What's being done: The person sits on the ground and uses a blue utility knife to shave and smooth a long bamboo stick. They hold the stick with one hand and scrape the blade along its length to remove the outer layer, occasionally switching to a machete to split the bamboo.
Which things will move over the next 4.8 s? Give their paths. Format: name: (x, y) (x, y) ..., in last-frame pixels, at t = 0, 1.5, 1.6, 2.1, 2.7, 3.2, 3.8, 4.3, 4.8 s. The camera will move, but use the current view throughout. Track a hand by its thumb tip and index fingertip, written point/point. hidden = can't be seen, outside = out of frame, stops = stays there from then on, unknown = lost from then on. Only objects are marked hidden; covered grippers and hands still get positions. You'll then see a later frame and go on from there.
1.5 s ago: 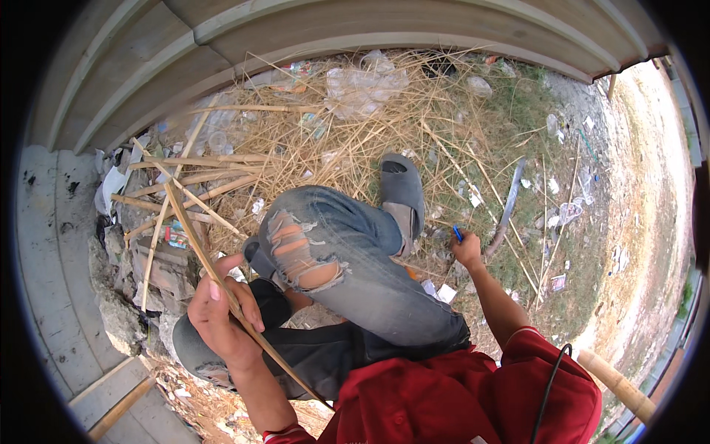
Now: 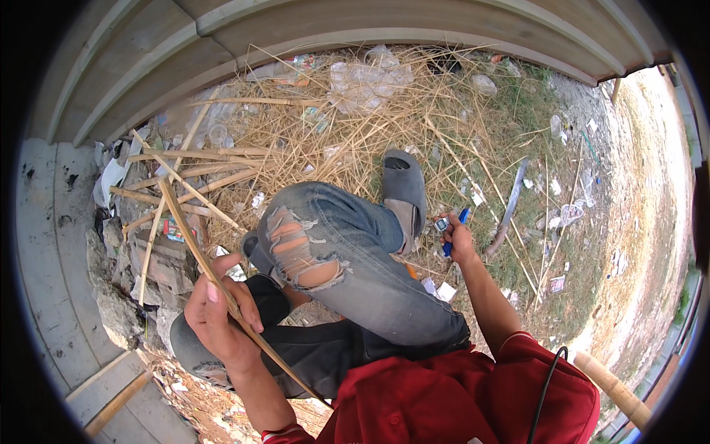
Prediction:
long bamboo stick: (227, 300) (228, 300) (228, 300) (228, 301) (227, 298) (228, 304) (238, 295) (233, 309) (254, 282)
blue utility knife: (456, 231) (449, 237) (449, 237) (451, 239) (479, 230) (470, 223) (457, 231) (245, 124) (244, 149)
small silver wristwatch: (442, 224) (443, 220) (444, 220) (444, 223) (457, 224) hidden hidden hidden hidden
left hand: (206, 283)/(233, 254) (206, 284)/(233, 255) (206, 284)/(233, 255) (207, 283)/(234, 253) (210, 284)/(235, 255) (210, 286)/(235, 256) (223, 273)/(248, 246) (208, 275)/(236, 240) (249, 254)/(249, 215)
right hand: (452, 214)/(441, 217) (451, 221)/(451, 214) (451, 220)/(451, 214) (452, 222)/(448, 216) (472, 221)/(474, 224) (465, 218)/(467, 220) (449, 232)/(453, 223) (221, 145)/(248, 136) (214, 190)/(247, 187)

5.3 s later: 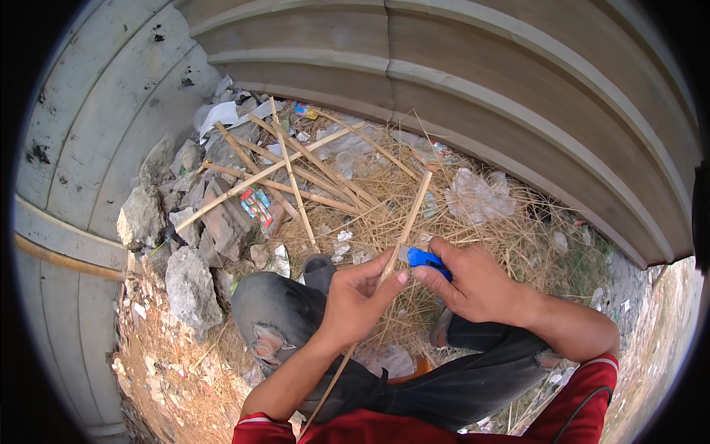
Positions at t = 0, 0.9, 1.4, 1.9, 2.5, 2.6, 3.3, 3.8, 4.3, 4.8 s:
long bamboo stick: (372, 300) (366, 293) (367, 294) (366, 298) (367, 293) (367, 294) (345, 308) (355, 305) (364, 302) (362, 301)
blue utility knife: (428, 261) (455, 218) (416, 262) (491, 174) (412, 271) (414, 265) (507, 169) (405, 271) (446, 210) (505, 183)
left hand: (402, 278)/(400, 250) (381, 270)/(391, 253) (385, 273)/(390, 253) (381, 280)/(387, 259) (382, 275)/(385, 255) (382, 275)/(384, 255) (369, 282)/(372, 260) (379, 280)/(380, 256) (386, 280)/(385, 258) (384, 288)/(385, 262)
right hand: (419, 272)/(436, 264) (445, 225)/(456, 236) (411, 275)/(432, 267) (478, 178)/(485, 196) (405, 280)/(429, 275) (405, 278)/(431, 272) (501, 173)/(508, 197) (403, 284)/(425, 271) (437, 221)/(456, 218) (497, 181)/(501, 195)

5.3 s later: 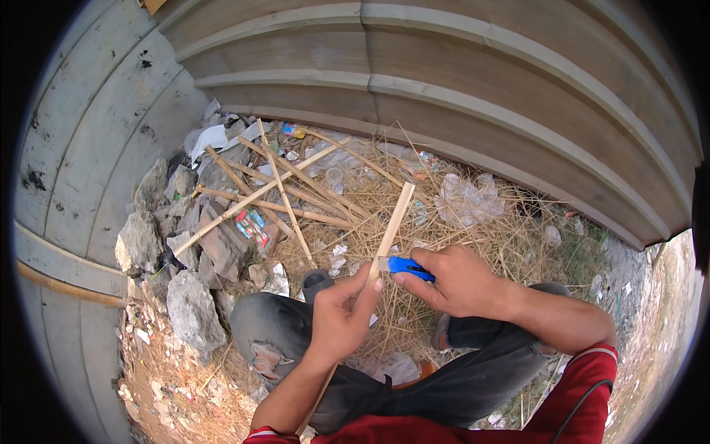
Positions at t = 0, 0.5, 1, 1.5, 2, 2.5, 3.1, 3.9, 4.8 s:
long bamboo stick: (358, 306) (359, 308) (351, 313) (353, 308) (356, 309) (364, 305) (358, 305) (356, 306) (346, 317)
blue utility knife: (407, 268) (427, 211) (445, 208) (402, 266) (453, 198) (446, 193) (398, 276) (407, 257) (434, 220)
left hand: (379, 286)/(378, 265) (378, 285)/(376, 268) (370, 294)/(370, 273) (373, 290)/(373, 271) (373, 298)/(372, 276) (376, 285)/(389, 275) (365, 281)/(386, 285) (370, 287)/(386, 291) (363, 294)/(374, 291)
right hand: (403, 280)/(421, 271) (421, 219)/(440, 220) (436, 214)/(453, 228) (403, 271)/(423, 263) (441, 201)/(455, 218) (412, 207)/(419, 208) (393, 282)/(421, 275) (399, 267)/(425, 269) (428, 217)/(444, 235)

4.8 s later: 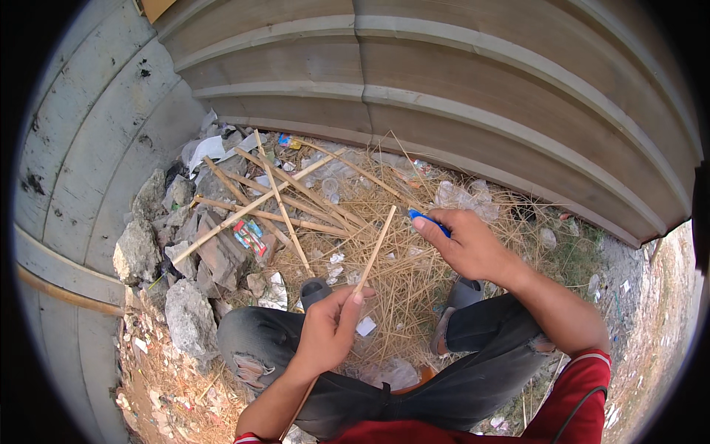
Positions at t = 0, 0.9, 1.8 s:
long bamboo stick: (343, 320) (368, 306) (352, 310)
blue utility knife: (427, 223) (432, 214) (408, 212)
left hand: (359, 297)/(370, 295) (383, 298)/(383, 271) (367, 288)/(374, 263)
right hand: (420, 220)/(437, 238) (405, 228)/(403, 225) (413, 209)/(432, 215)

